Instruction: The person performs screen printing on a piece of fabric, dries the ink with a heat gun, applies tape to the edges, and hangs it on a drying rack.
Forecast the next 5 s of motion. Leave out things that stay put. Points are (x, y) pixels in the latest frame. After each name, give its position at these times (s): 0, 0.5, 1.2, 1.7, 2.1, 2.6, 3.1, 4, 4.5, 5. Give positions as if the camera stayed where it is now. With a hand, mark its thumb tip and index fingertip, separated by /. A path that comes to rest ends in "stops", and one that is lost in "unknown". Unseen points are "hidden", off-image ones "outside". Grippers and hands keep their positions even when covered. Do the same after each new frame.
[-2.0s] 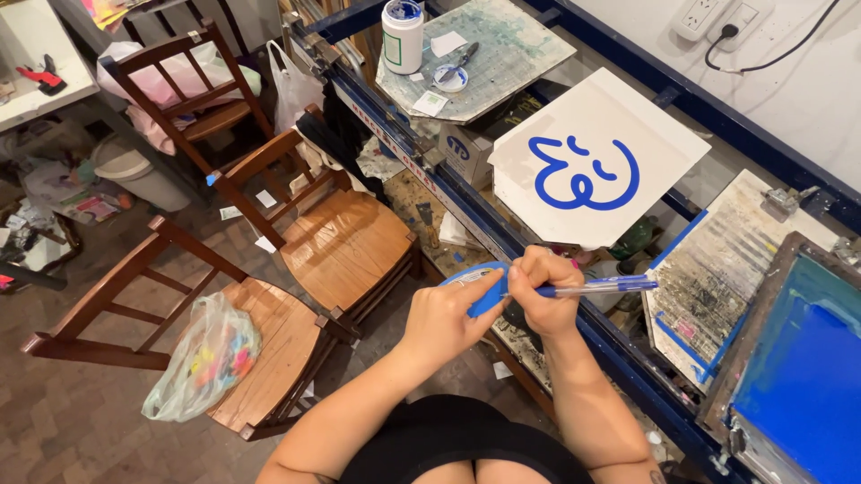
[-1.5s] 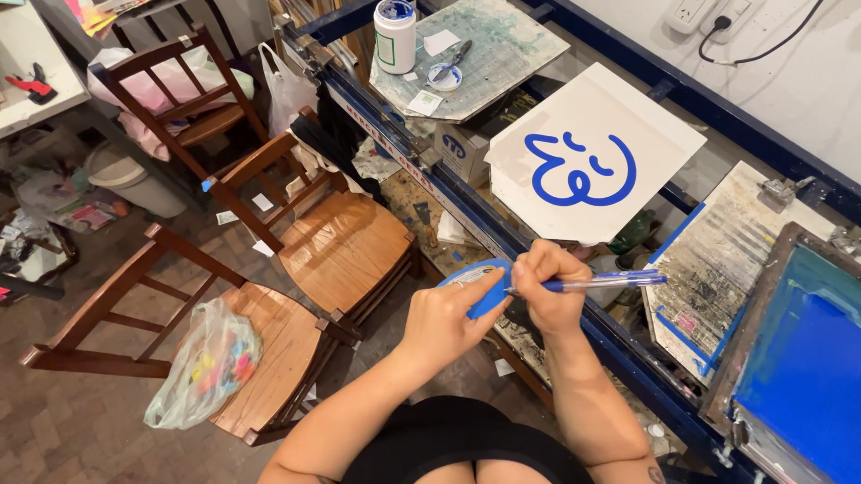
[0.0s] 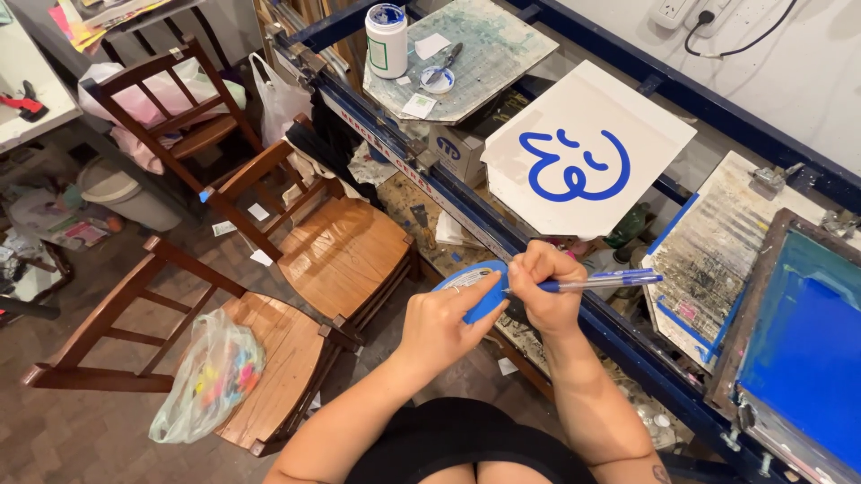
left hand: (502, 306)/(502, 276) (499, 308)/(499, 278) (498, 309)/(498, 279) (495, 311)/(494, 282) (493, 312)/(492, 284) (498, 320)/(493, 292) (500, 309)/(498, 289) stops

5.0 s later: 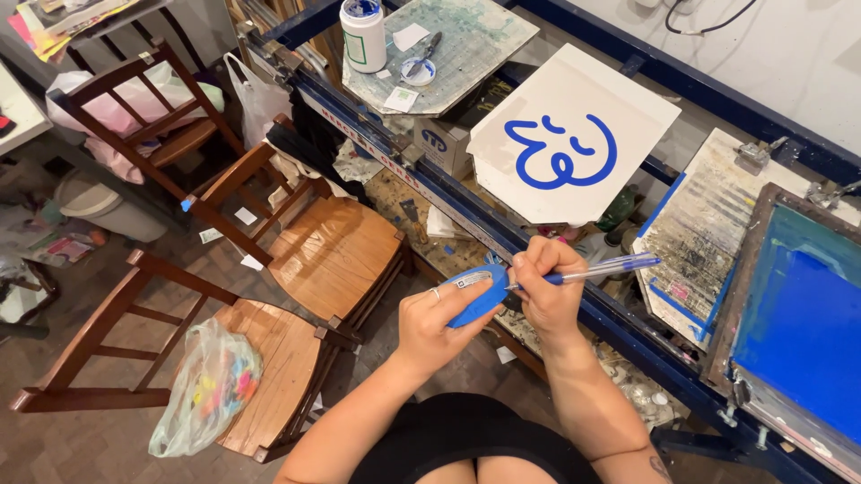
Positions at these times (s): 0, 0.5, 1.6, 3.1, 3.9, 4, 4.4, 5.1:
blue masking tape roll: (475, 293) (473, 294) (470, 293) (467, 288) (444, 235) (457, 221) (499, 130) (457, 90)
blue and clear ballpoint pen: (587, 273) (582, 275) (582, 272) (584, 275) (551, 230) (562, 210) (549, 179) (474, 99)
left hand: (496, 305)/(491, 284) (494, 307)/(489, 286) (489, 305)/(485, 286) (484, 309)/(479, 287) (461, 256)/(458, 234) (469, 236)/(465, 211) (496, 151)/(489, 100) (458, 109)/(455, 82)
right hand: (513, 253)/(542, 282) (508, 255)/(539, 282) (510, 250)/(541, 278) (509, 250)/(539, 280) (496, 208)/(518, 235) (525, 185)/(527, 214) (508, 160)/(516, 144) (472, 110)/(472, 110)

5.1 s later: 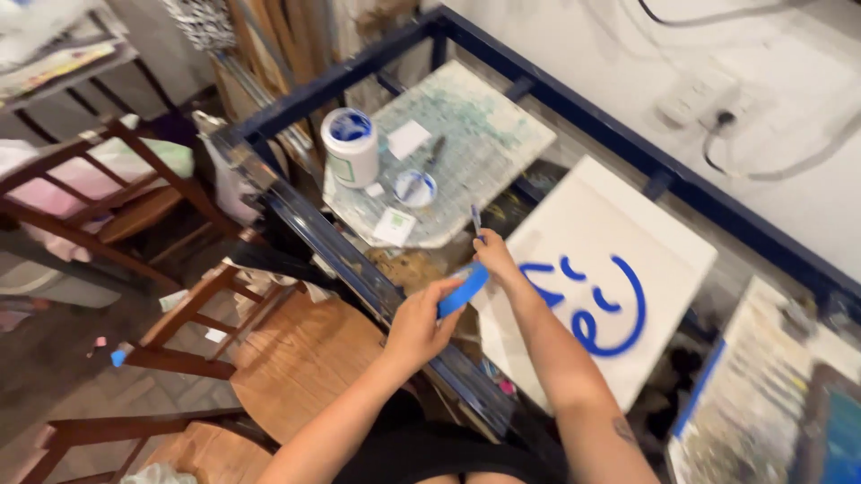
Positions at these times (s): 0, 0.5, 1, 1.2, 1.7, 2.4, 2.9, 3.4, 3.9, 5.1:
blue masking tape roll: (463, 289) (419, 217) (474, 257) (495, 276) (508, 286) (507, 299) (528, 252) (530, 266) (525, 287) (494, 250)
blue and clear ballpoint pen: (478, 225) (463, 187) stops
short strip of blue tape: hidden hidden hidden hidden hidden hidden hidden hidden (581, 289) (541, 280)
left hand: (463, 313)/(461, 281) (424, 231)/(429, 209) (482, 273)/(471, 246) (500, 292)/(490, 260) (515, 303)/(508, 272) (508, 297)/(499, 258) (530, 284)/(534, 264) (543, 295)/(556, 262) (534, 308)/(554, 287) (544, 258)/(542, 259)
right hand: (475, 240)/(474, 234) (479, 177)/(482, 167) (485, 262)/(479, 240) (507, 285)/(504, 264) (529, 294)/(521, 279) (538, 277)/(535, 289) (564, 238)/(555, 243) (595, 269)/(582, 272) (622, 289)/(616, 284) (549, 274)/(548, 280)

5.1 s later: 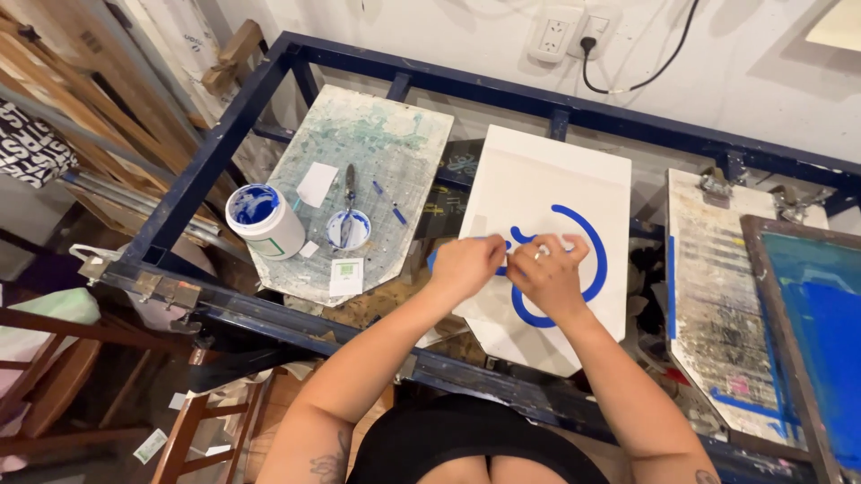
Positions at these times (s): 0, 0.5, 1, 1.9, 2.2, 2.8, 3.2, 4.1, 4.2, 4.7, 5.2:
blue masking tape roll: (451, 259) (402, 145) (399, 156) stops
short strip of blue tape: (506, 268) (542, 211) (522, 200) (524, 180) (520, 175) (515, 176) (522, 170) (514, 180) (514, 180) (515, 190) (510, 228)
white fabric with blue face print: (546, 259) (546, 259) (546, 259) (546, 259) (546, 259) (546, 259) (546, 259) (539, 272) (542, 272) (546, 270) (551, 294)
left hand: (500, 247)/(497, 247) (415, 167)/(417, 150) (479, 168)/(475, 168) (511, 182)/(513, 171) (515, 169)/(503, 148) (501, 168)/(490, 139) (521, 188)/(506, 161) (498, 160)/(493, 155) (498, 166)/(493, 159) (484, 175)/(480, 177) (469, 206)/(466, 209)
right hand: (510, 259)/(513, 265) (543, 218)/(554, 199) (507, 217)/(538, 184) (535, 175)/(542, 172) (531, 169)/(540, 170) (534, 174)/(548, 167) (532, 186)/(547, 168) (613, 190)/(615, 192) (618, 195)/(619, 191) (647, 214)/(647, 216) (690, 267)/(696, 270)

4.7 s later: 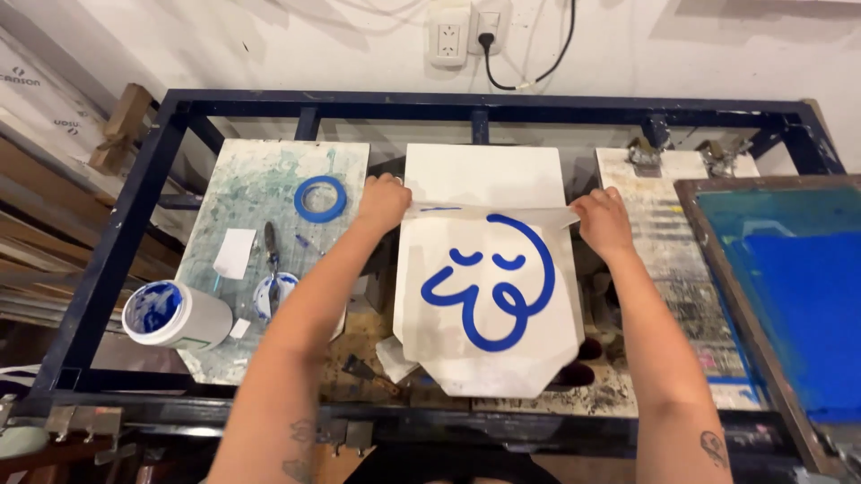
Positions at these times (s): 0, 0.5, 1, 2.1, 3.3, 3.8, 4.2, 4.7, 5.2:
short strip of blue tape: (440, 208) (429, 263) hidden hidden hidden outside hidden hidden hidden
white fabric with blue face print: (487, 286) (482, 321) (484, 364) (489, 411) outside outside outside outside outside
left hand: (403, 201)/(400, 204) (378, 256)/(375, 258) (346, 344)/(346, 352) (290, 442)/(295, 433) outside unknown
right hand: (573, 207)/(574, 208) (615, 266)/(622, 268) (692, 394)/(665, 392) outside outside unknown

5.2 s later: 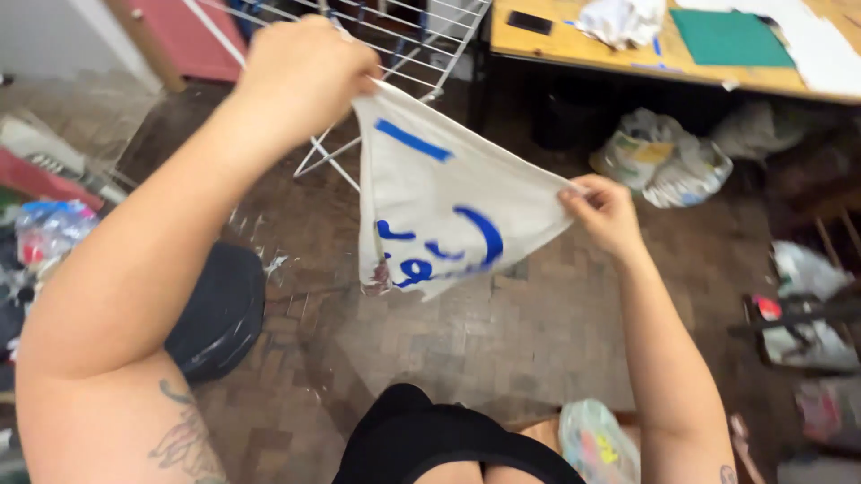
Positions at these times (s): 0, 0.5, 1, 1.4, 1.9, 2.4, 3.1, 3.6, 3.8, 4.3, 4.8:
short strip of blue tape: (413, 140) (289, 119) (226, 35) outside hidden hidden hidden hidden hidden hidden hidden
white fabric with blue face print: (441, 215) (349, 155) (275, 80) (277, 31) (307, 47) (313, 89) (315, 64) (304, 67) (304, 68) (300, 62) (301, 60)
left hand: (364, 78)/(368, 81) (235, 105)/(233, 100) (181, 17)/(185, 14) outside (270, 39)/(273, 38) (275, 65)/(275, 74) (283, 53)/(278, 50) (269, 48)/(268, 47) (276, 46)/(269, 41) (263, 37)/(263, 35) (256, 34)/(258, 36)
right hand: (562, 194)/(563, 193) (445, 109)/(443, 105) (365, 37)/(360, 35) (355, 3)/(354, 5) (336, 58)/(339, 54) (351, 82)/(356, 87) (350, 78)/(360, 79) (354, 75)/(353, 75) (348, 77)/(356, 81) (343, 74)/(351, 79) (353, 78)/(347, 77)

